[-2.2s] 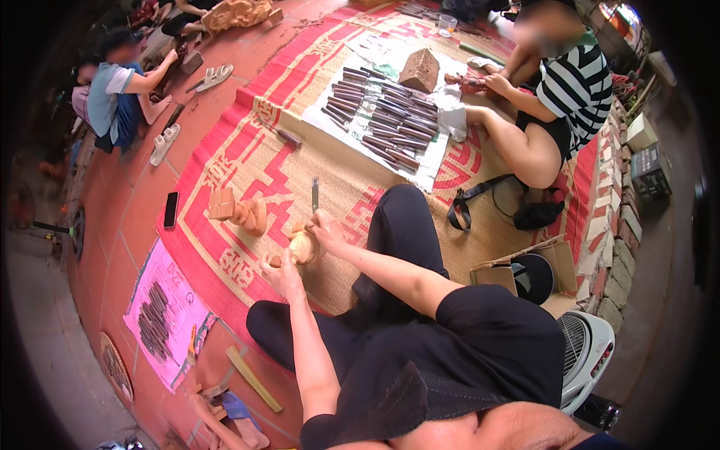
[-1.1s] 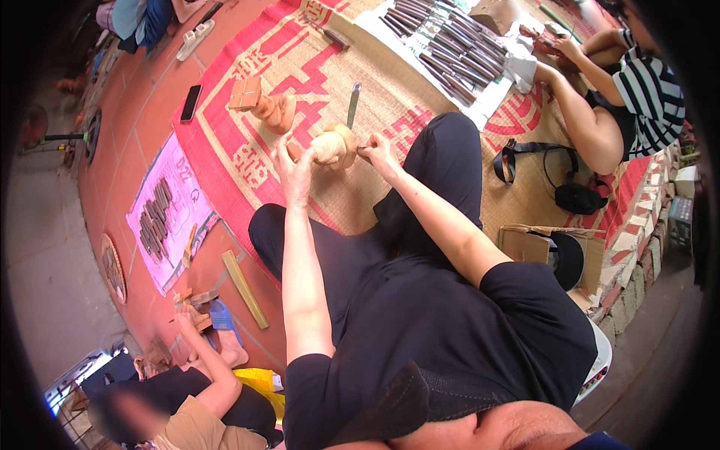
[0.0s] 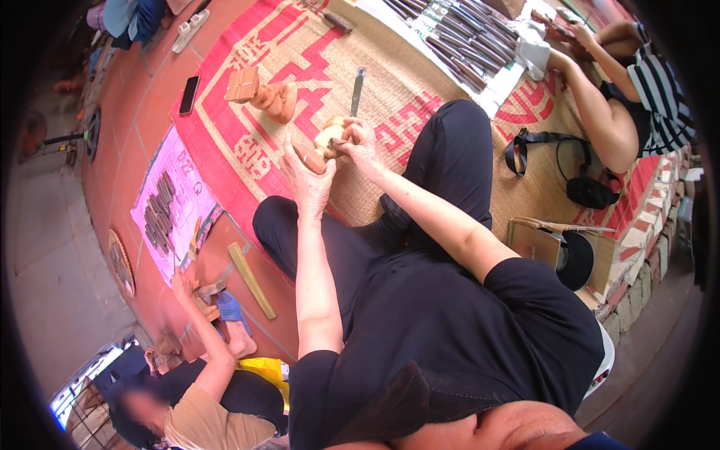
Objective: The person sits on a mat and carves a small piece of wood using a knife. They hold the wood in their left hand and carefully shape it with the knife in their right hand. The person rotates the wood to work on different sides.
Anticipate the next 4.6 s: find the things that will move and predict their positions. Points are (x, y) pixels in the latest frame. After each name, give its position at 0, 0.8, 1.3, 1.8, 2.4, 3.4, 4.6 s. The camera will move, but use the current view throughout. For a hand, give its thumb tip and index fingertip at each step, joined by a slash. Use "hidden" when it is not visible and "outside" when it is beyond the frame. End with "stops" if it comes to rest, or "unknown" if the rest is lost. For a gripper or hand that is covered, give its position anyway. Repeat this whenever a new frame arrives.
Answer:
small piece of brown sandpaper: (335, 143) (329, 155) (331, 140) (348, 121) (331, 140) (352, 115) (349, 120)
right hand: (334, 143)/(347, 142) (326, 161)/(339, 154) (329, 145)/(337, 138) (345, 124)/(354, 120) (332, 142)/(343, 136) (348, 116)/(357, 115) (346, 119)/(354, 115)

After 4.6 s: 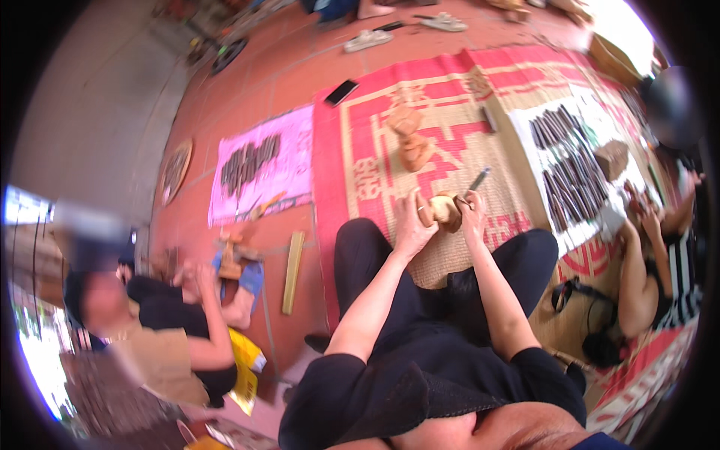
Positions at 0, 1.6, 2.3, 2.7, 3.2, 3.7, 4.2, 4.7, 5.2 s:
small piece of brown sandpaper: (459, 201) (443, 215) (461, 212) (443, 213) (446, 205) (458, 204) (451, 202) (444, 207) (465, 205)
right hand: (457, 199)/(464, 200) (442, 214)/(447, 217) (456, 212)/(463, 214) (438, 214)/(447, 213) (445, 207)/(453, 208) (455, 202)/(461, 207) (449, 203)/(454, 207) (445, 206)/(452, 209) (458, 205)/(463, 208)

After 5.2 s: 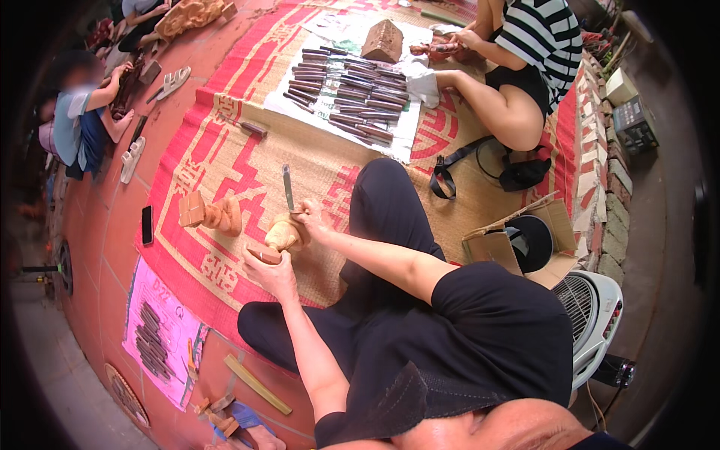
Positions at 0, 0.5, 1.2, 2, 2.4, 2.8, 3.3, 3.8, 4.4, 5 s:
small piece of brown sandpaper: (295, 214) (279, 235) (282, 226) (274, 232) (270, 234) (280, 33) (405, 12) (431, 93) (366, 92) (275, 104)
right hand: (291, 220)/(297, 217) (280, 231)/(287, 226) (284, 225)/(289, 217) (275, 229)/(281, 221) (275, 229)/(281, 224) (277, 39)/(289, 32) (396, 13)/(401, 17) (429, 92)/(430, 94) (364, 14)/(366, 13) (268, 110)/(271, 107)

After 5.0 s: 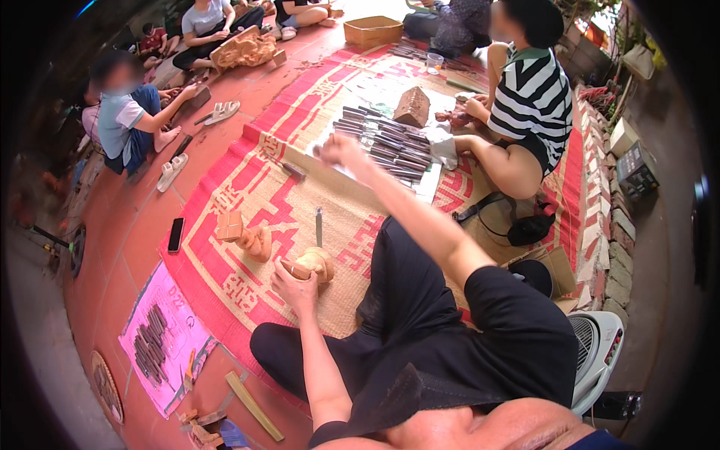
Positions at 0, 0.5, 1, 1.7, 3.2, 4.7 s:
small piece of brown sandpaper: (318, 152) (331, 248) (327, 252) (324, 249) (308, 263) (314, 258)
left hand: (307, 275)/(274, 261) (311, 276)/(282, 253) (311, 275)/(274, 271) (289, 266)/(268, 268) (291, 269)/(274, 278) (303, 273)/(283, 278)
right hand: (312, 155)/(315, 153) (329, 248)/(330, 251) (324, 252)/(325, 255) (320, 249)/(323, 251) (308, 264)/(315, 260) (310, 262)/(315, 258)

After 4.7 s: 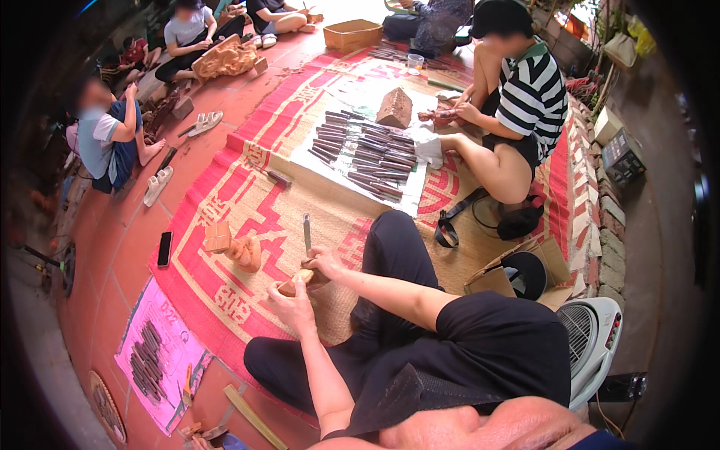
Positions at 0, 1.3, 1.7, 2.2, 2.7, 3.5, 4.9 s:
pale carved wooden figurine: (302, 279) (296, 283) (296, 285) (305, 280) (308, 279) (304, 279) (307, 293)
small piece of brown sandpaper: (306, 263) (299, 267) (294, 270) (310, 266) (313, 261) hidden (305, 280)
left hand: (296, 279)/(277, 286) (287, 281)/(270, 289) (294, 282)/(276, 289) (307, 281)/(286, 284) (307, 283)/(286, 286) (288, 282)/(272, 288) (315, 290)/(292, 294)
right hand: (303, 268)/(307, 264) (298, 271)/(301, 266) (296, 274)/(298, 268) (309, 270)/(311, 270) (309, 268)/(311, 265) (458, 117)/(463, 119) (308, 281)/(313, 276)

